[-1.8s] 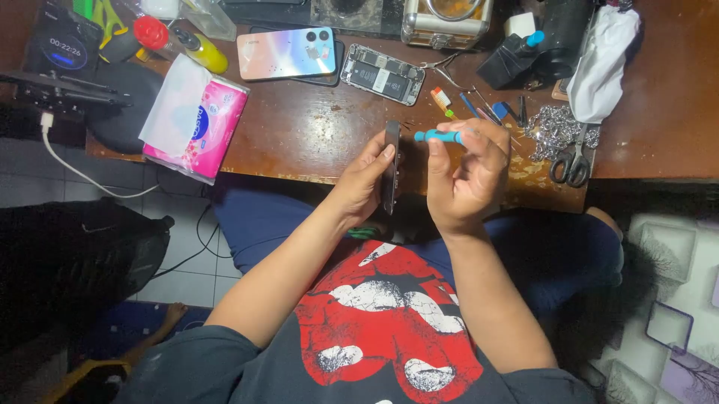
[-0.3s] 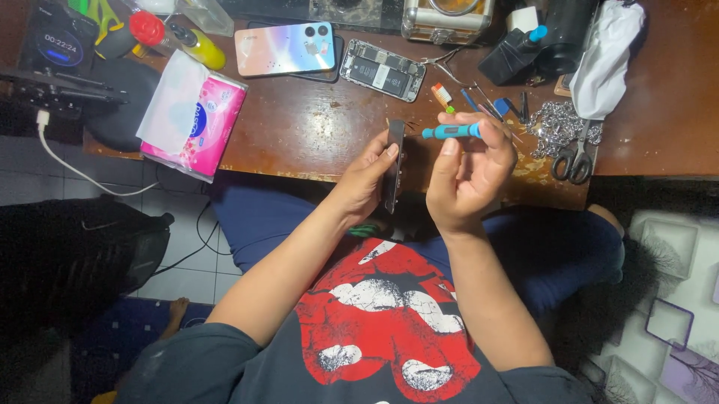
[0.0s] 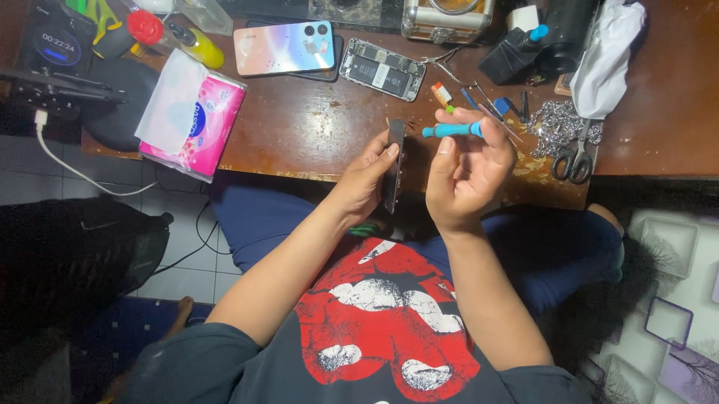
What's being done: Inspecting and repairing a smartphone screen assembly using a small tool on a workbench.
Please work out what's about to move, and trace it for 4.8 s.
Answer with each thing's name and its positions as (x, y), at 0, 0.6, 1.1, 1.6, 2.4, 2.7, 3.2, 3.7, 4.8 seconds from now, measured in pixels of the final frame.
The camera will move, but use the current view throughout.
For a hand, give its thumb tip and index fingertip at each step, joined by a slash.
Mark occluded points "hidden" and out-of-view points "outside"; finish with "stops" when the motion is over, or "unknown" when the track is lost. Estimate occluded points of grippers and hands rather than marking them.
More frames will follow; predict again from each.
smartphone screen assembly: (393, 166) (393, 164) (382, 135) stops
blue precision screwdriver: (452, 130) (465, 126) (495, 106) (500, 106) (493, 108) (485, 111) (463, 127) (464, 125) (454, 129)
left hand: (398, 144)/(405, 127) (397, 144)/(403, 125) (400, 159)/(390, 105) (396, 153)/(404, 111) (429, 124)/(428, 111) (418, 122)/(417, 118) (264, 63)/(264, 62) (260, 64)/(263, 56) (383, 156)/(388, 113)
right hand: (446, 143)/(485, 123) (460, 135)/(517, 119) (503, 110)/(547, 97) (509, 111)/(550, 99) (502, 112)/(543, 99) (492, 113)/(533, 101) (469, 128)/(498, 113) (468, 125)/(496, 110) (444, 139)/(464, 113)

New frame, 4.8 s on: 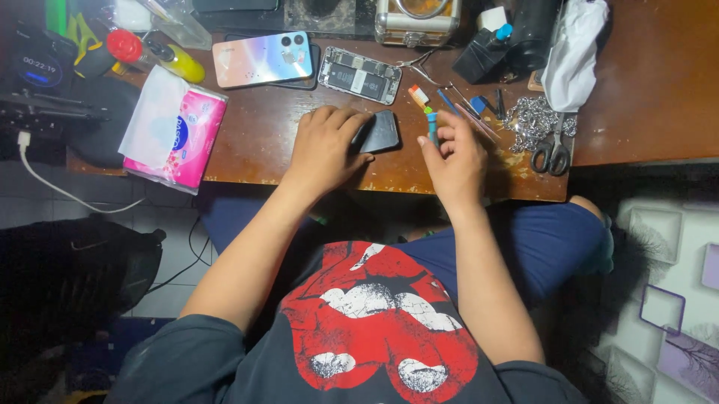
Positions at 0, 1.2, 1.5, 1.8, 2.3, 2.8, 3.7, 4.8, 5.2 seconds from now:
smartphone screen assembly: (364, 134) (377, 158) (374, 160) (378, 161) (383, 163) (385, 168) (372, 153) stops
blue precision screwdriver: (433, 128) (417, 136) stops
left hand: (365, 158)/(367, 116) (357, 139)/(395, 150) (358, 133)/(395, 149) (367, 138)/(398, 152) (370, 146)/(398, 160) (374, 144)/(404, 165) (347, 136)/(396, 135) (346, 141)/(394, 136) (341, 143)/(393, 137)
right hand: (423, 139)/(441, 112) (407, 143)/(415, 117) (414, 145)/(412, 117) (418, 147)/(415, 121) (416, 148)/(413, 125) (427, 141)/(419, 132) (385, 196)/(409, 178) (373, 201)/(375, 193) (376, 203)/(378, 196)

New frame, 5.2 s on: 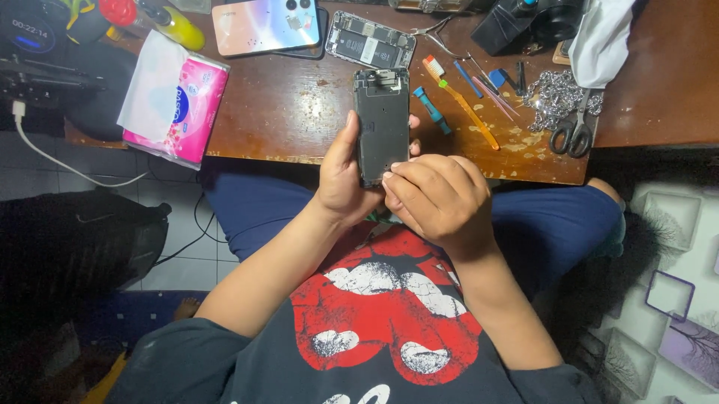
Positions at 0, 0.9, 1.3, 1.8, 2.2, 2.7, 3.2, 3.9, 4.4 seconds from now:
smartphone screen assembly: (383, 126) (373, 123) (372, 122) (370, 125) (365, 127) (373, 152) (380, 149) (400, 173) (400, 175)
blue precision screwdriver: (431, 110) (431, 110) (431, 110) (431, 110) (431, 110) (431, 110) (473, 84) (525, 122) (529, 118)
left hand: (349, 118)/(405, 113) (345, 122)/(397, 109) (350, 127)/(391, 97) (343, 117)/(390, 99) (330, 106)/(388, 86) (322, 107)/(410, 132) (344, 104)/(414, 138) (379, 127)/(435, 151) (380, 129)/(439, 150)
right hand: (385, 184)/(388, 177) (361, 178)/(393, 151) (378, 169)/(402, 130) (375, 173)/(397, 137) (359, 180)/(389, 141) (430, 132)/(445, 113) (468, 103)/(482, 92) (506, 122)/(616, 115) (504, 122)/(623, 111)

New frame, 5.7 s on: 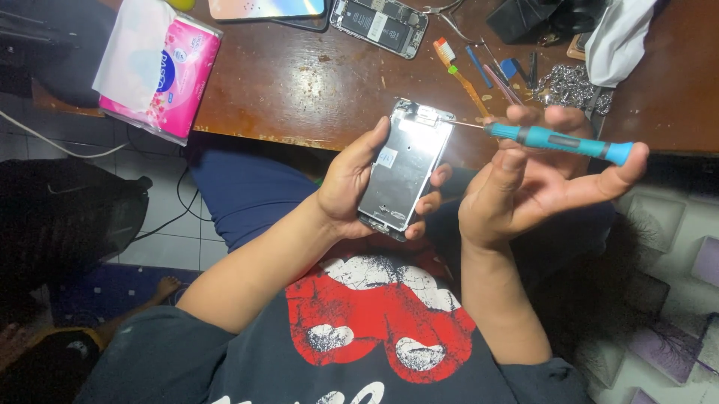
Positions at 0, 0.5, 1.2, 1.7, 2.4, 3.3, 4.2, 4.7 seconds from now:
smartphone screen assembly: (406, 168) (395, 162) (397, 155) (394, 155) (397, 156) (370, 121) (364, 89) (366, 97)
blue precision screwdriver: (550, 139) (534, 121) (538, 107) (534, 105) (537, 110) (544, 96) (538, 84) (531, 84)
left hand: (389, 119)/(443, 146) (381, 113)/(430, 136) (386, 106)/(430, 132) (383, 106)/(429, 130) (384, 108)/(434, 133) (372, 115)/(380, 104) (384, 90)/(391, 60) (442, 94)/(436, 71)
right hand: (521, 147)/(637, 148) (518, 130)/(597, 126) (516, 120)/(591, 110) (514, 122)/(591, 104) (512, 118)/(595, 110) (526, 103)/(603, 92) (528, 90)/(597, 84) (522, 89)/(591, 81)

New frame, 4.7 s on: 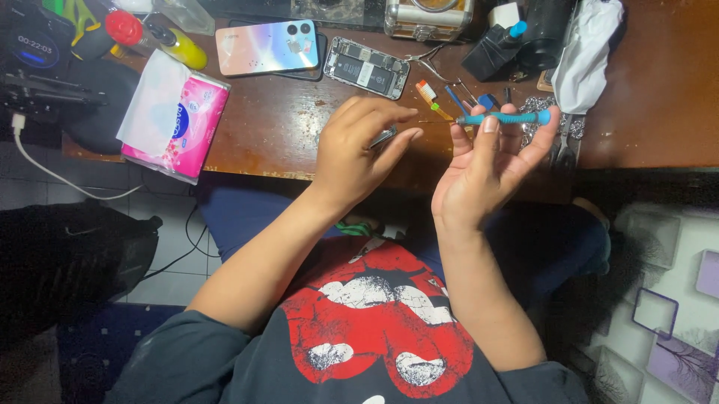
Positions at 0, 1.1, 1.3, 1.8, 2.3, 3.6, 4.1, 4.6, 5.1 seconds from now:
blue precision screwdriver: (498, 119) (437, 123) (439, 123) (440, 124) (420, 118) (416, 124) stops
left hand: (420, 131)/(413, 113) (240, 66)/(245, 58) (242, 62)/(246, 56) (239, 64)/(248, 53) (344, 143)/(334, 118) (361, 163)/(355, 118) (362, 162)/(357, 119) (348, 170)/(343, 125) (349, 173)/(337, 125)
right hand: (493, 123)/(553, 114) (429, 130)/(462, 98) (433, 129)/(466, 97) (433, 129)/(468, 99) (413, 130)/(434, 103) (400, 148)/(394, 135) stops

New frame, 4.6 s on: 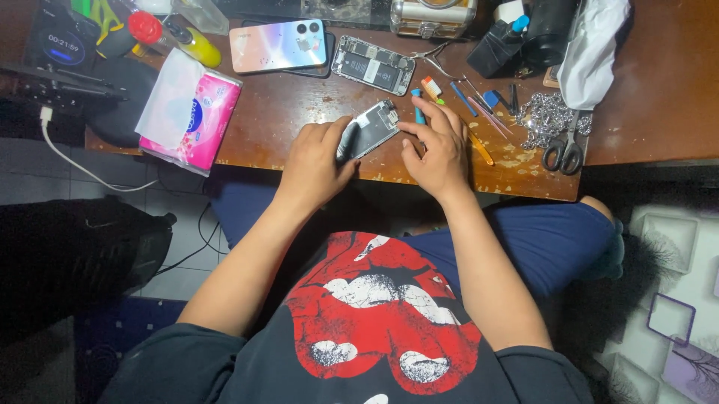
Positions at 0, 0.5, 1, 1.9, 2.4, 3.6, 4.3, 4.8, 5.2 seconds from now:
smartphone screen assembly: (365, 131) (365, 134) (370, 132) (370, 125) (367, 130) (379, 150) (381, 149) stops
left hand: (354, 163)/(349, 117) (355, 165)/(343, 117) (375, 159)/(360, 111) (370, 117)/(371, 102) (364, 115)/(364, 107) (373, 130)/(389, 110) (370, 125)/(394, 117) (369, 123)/(394, 118) (371, 123)/(388, 113)
right hand: (407, 142)/(400, 128) (405, 142)/(400, 127) (413, 131)/(410, 121) (403, 150)/(410, 127) (400, 156)/(399, 145) (397, 133)/(398, 117) (403, 123)/(403, 117) (408, 116)/(404, 112) (415, 114)/(411, 107)

